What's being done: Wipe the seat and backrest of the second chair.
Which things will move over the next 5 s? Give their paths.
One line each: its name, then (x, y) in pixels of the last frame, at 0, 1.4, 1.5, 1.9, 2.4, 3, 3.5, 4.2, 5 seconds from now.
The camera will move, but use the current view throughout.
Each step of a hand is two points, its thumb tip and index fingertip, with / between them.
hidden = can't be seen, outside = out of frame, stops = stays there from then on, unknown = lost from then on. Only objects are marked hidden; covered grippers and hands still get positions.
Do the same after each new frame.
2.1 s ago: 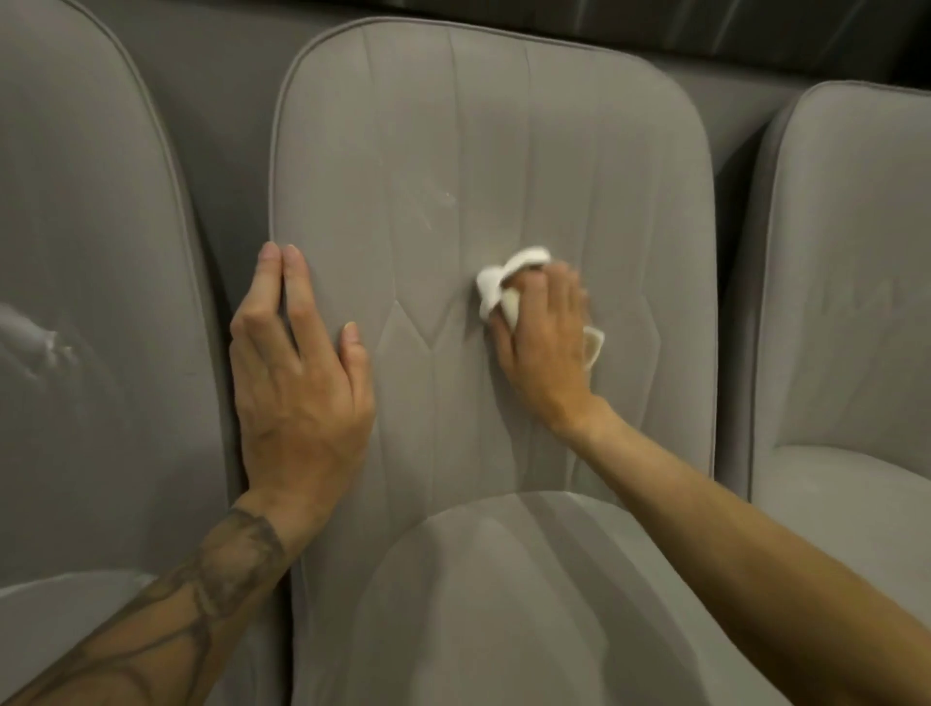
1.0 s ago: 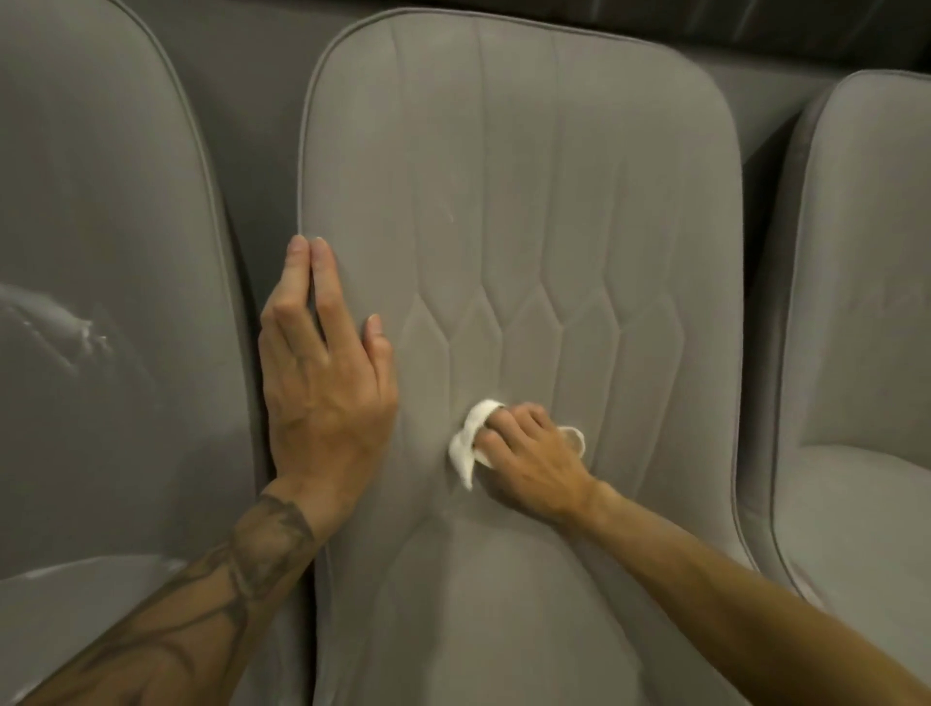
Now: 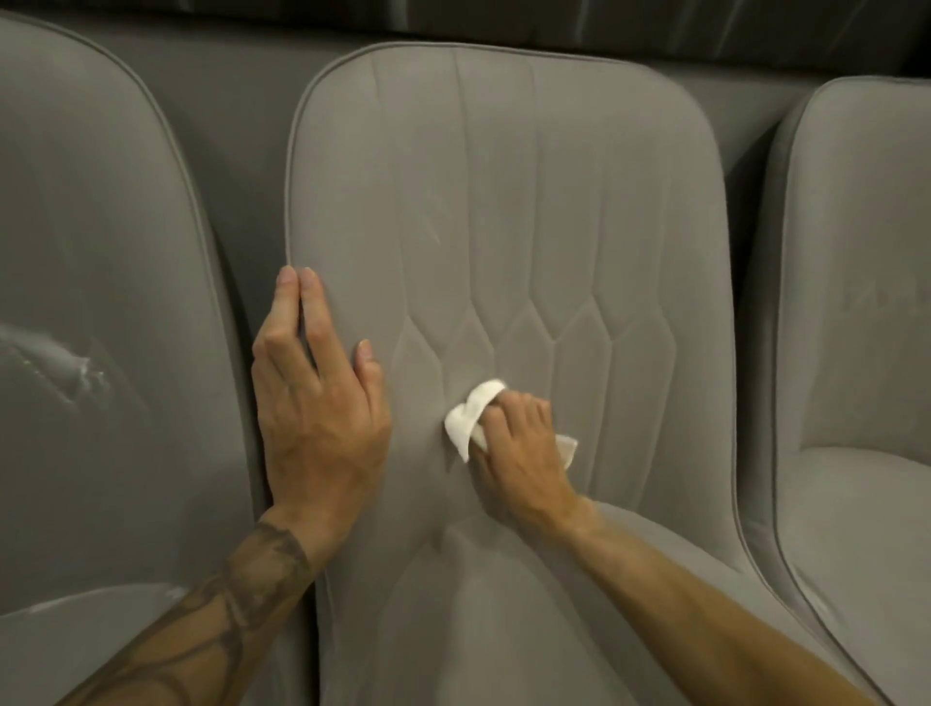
white cleaning cloth: (471, 419) (421, 273) (432, 324) (423, 358) (414, 483) (328, 235) (317, 422) (323, 678) (629, 594)
left hand: (346, 340)/(288, 280) (340, 339)/(291, 277) (340, 339)/(290, 277) (334, 342)/(290, 279) (331, 343)/(293, 280) (269, 360)/(247, 292) (286, 466)/(285, 408) outside outside
right hand: (465, 424)/(475, 407) (411, 278)/(428, 261) (421, 326)/(435, 309) (415, 370)/(428, 345) (418, 490)/(417, 472) (312, 248)/(329, 223) (307, 443)/(318, 414) (308, 704)/(305, 675) (622, 614)/(644, 599)

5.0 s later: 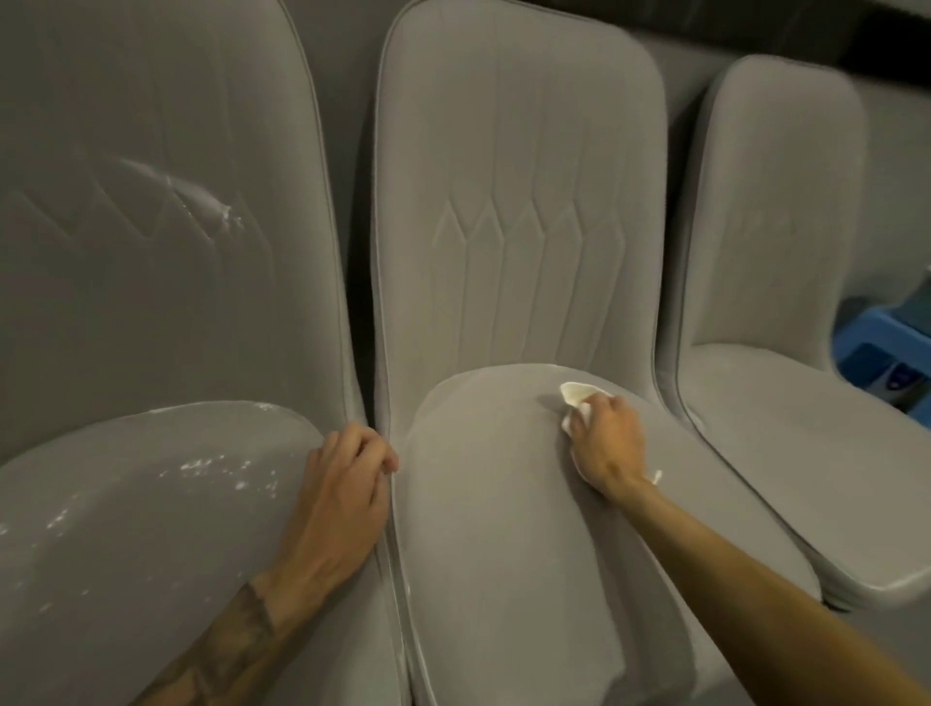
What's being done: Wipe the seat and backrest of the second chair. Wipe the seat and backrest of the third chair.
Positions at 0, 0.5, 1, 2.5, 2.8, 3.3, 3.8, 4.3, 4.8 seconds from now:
white cleaning cloth: (580, 403) (534, 358) (450, 379) (210, 530) (278, 482) (208, 462) (202, 462) (225, 433) (254, 421)
left hand: (371, 469)/(389, 476) (400, 448)/(392, 419) (407, 440)/(399, 412) outside outside outside outside outside outside
right hand: (576, 411)/(589, 408) (538, 364)/(542, 359) (453, 388)/(445, 386) (191, 556)/(231, 534) (256, 501)/(295, 488) (197, 476)/(227, 463) (194, 474)/(220, 463) (223, 450)/(241, 437) (253, 436)/(268, 425)

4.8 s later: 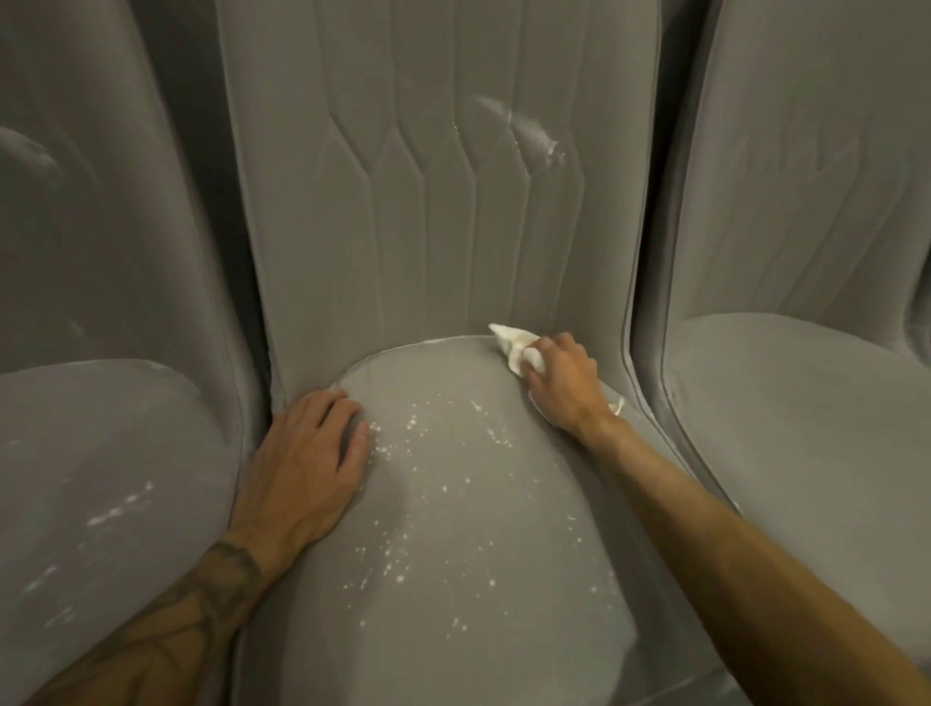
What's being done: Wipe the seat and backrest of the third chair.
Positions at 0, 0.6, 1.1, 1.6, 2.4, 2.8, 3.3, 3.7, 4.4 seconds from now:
white cleaning cloth: (525, 354) (438, 390) (374, 425) (388, 401) (396, 401) (414, 403) (365, 385) (319, 406) (320, 441)
left hand: (357, 428)/(354, 425) (331, 434)/(328, 435) (288, 456)/(293, 443) (281, 463)/(293, 441) (278, 462)/(289, 450) (281, 460)/(292, 449) (270, 451)/(277, 446) (241, 458)/(258, 454) (238, 471)/(239, 464)
right hand: (531, 367)/(534, 359) (444, 407)/(440, 406) (383, 441)/(379, 438) (392, 406)/(388, 402) (403, 408)/(398, 404) (423, 413)/(415, 408) (375, 389)/(371, 386) (323, 407)/(319, 401) (322, 447)/(316, 440)

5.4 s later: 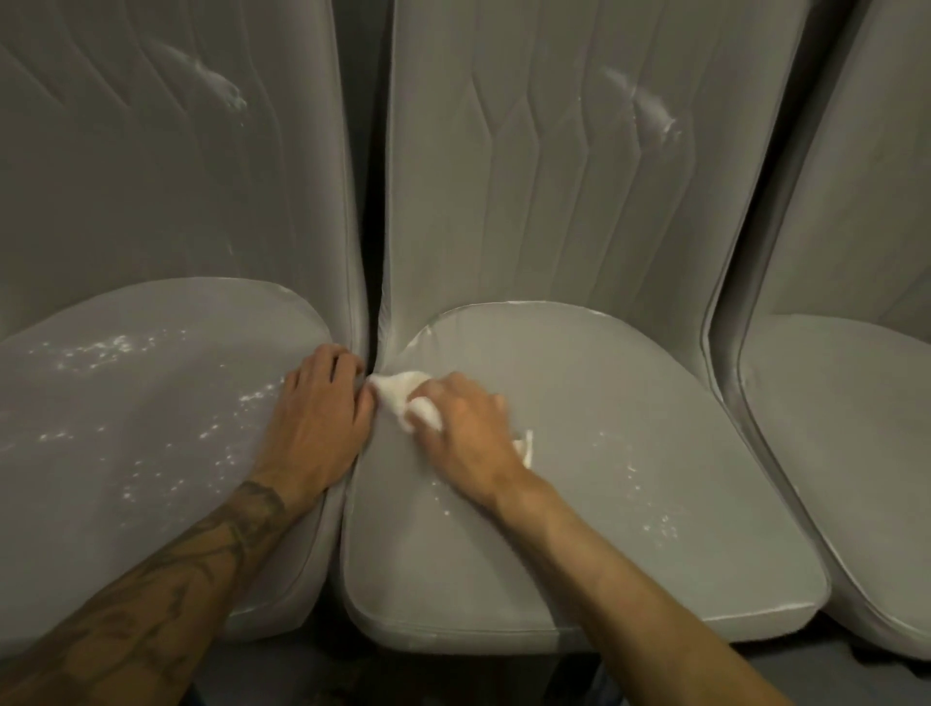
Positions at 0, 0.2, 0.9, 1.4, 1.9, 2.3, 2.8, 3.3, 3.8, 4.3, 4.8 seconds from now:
white cleaning cloth: (415, 403) (502, 393) (573, 392) (604, 407) (674, 393) (651, 426) (528, 393) (426, 404) (360, 519) (393, 556) (515, 490)
right hand: (417, 416)/(413, 408) (507, 403)/(501, 395) (565, 402)/(577, 404) (601, 419)/(603, 415) (668, 402)/(669, 403) (643, 435)/(644, 430) (534, 396)/(533, 391) (422, 412)/(419, 406) (357, 538)/(351, 525) (393, 563)/(386, 556) (517, 513)/(513, 499)

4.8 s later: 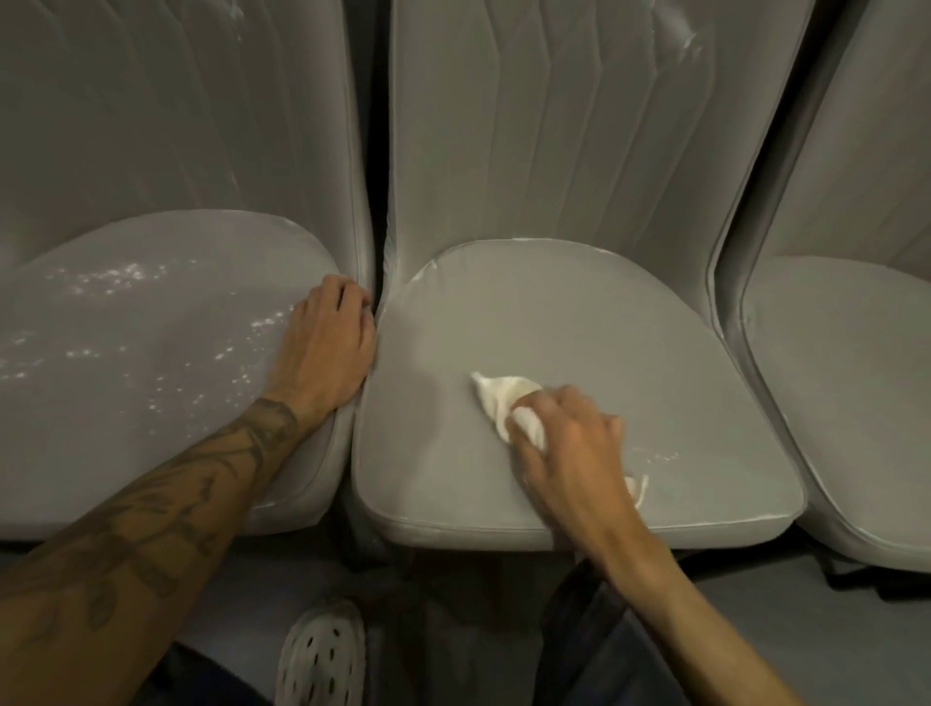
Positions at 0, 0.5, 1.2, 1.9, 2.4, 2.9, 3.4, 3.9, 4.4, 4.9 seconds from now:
white cleaning cloth: (514, 410) (522, 410) (563, 398) (782, 417) (504, 425) (387, 287) (381, 282) (372, 333) (366, 395) (364, 453)
left hand: (363, 312)/(358, 308) (363, 313)/(357, 308) (361, 315)/(355, 307) (361, 310)/(358, 302) (364, 313)/(357, 310) (350, 308)/(359, 307) (344, 330)/(354, 308) (352, 334)/(353, 300) (330, 331)/(349, 301) (323, 330)/(348, 300)
right hand: (515, 431)/(511, 419) (523, 430)/(528, 415) (565, 418)/(567, 405) (778, 432)/(786, 424) (510, 443)/(508, 431) (390, 292)/(399, 283) (379, 292)/(391, 282) (371, 348)/(384, 343) (354, 421)/(364, 407) (349, 485)/(361, 461)

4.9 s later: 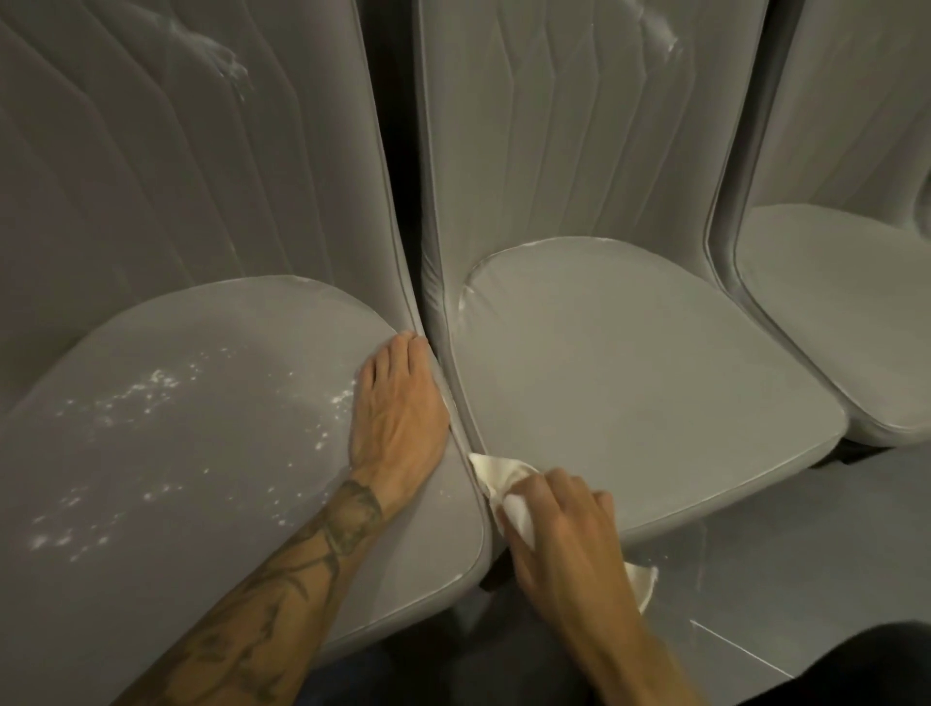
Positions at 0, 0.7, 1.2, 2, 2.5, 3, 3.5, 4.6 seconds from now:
white cleaning cloth: (509, 495) (529, 499) (675, 486) (724, 458) (807, 427) (844, 394) (767, 325) (665, 255)
left hand: (413, 387)/(416, 348) (413, 385)/(417, 350) (444, 368)/(424, 351) (464, 335)/(449, 323) (481, 330)/(449, 328) (444, 332)/(418, 343) (473, 329)/(436, 335) (470, 336)/(449, 321)
right hand: (506, 529)/(511, 503) (525, 520)/(530, 511) (663, 501)/(664, 495) (719, 468)/(717, 463) (798, 432)/(798, 434) (839, 397)/(842, 415) (766, 331)/(777, 342) (670, 265)/(673, 263)

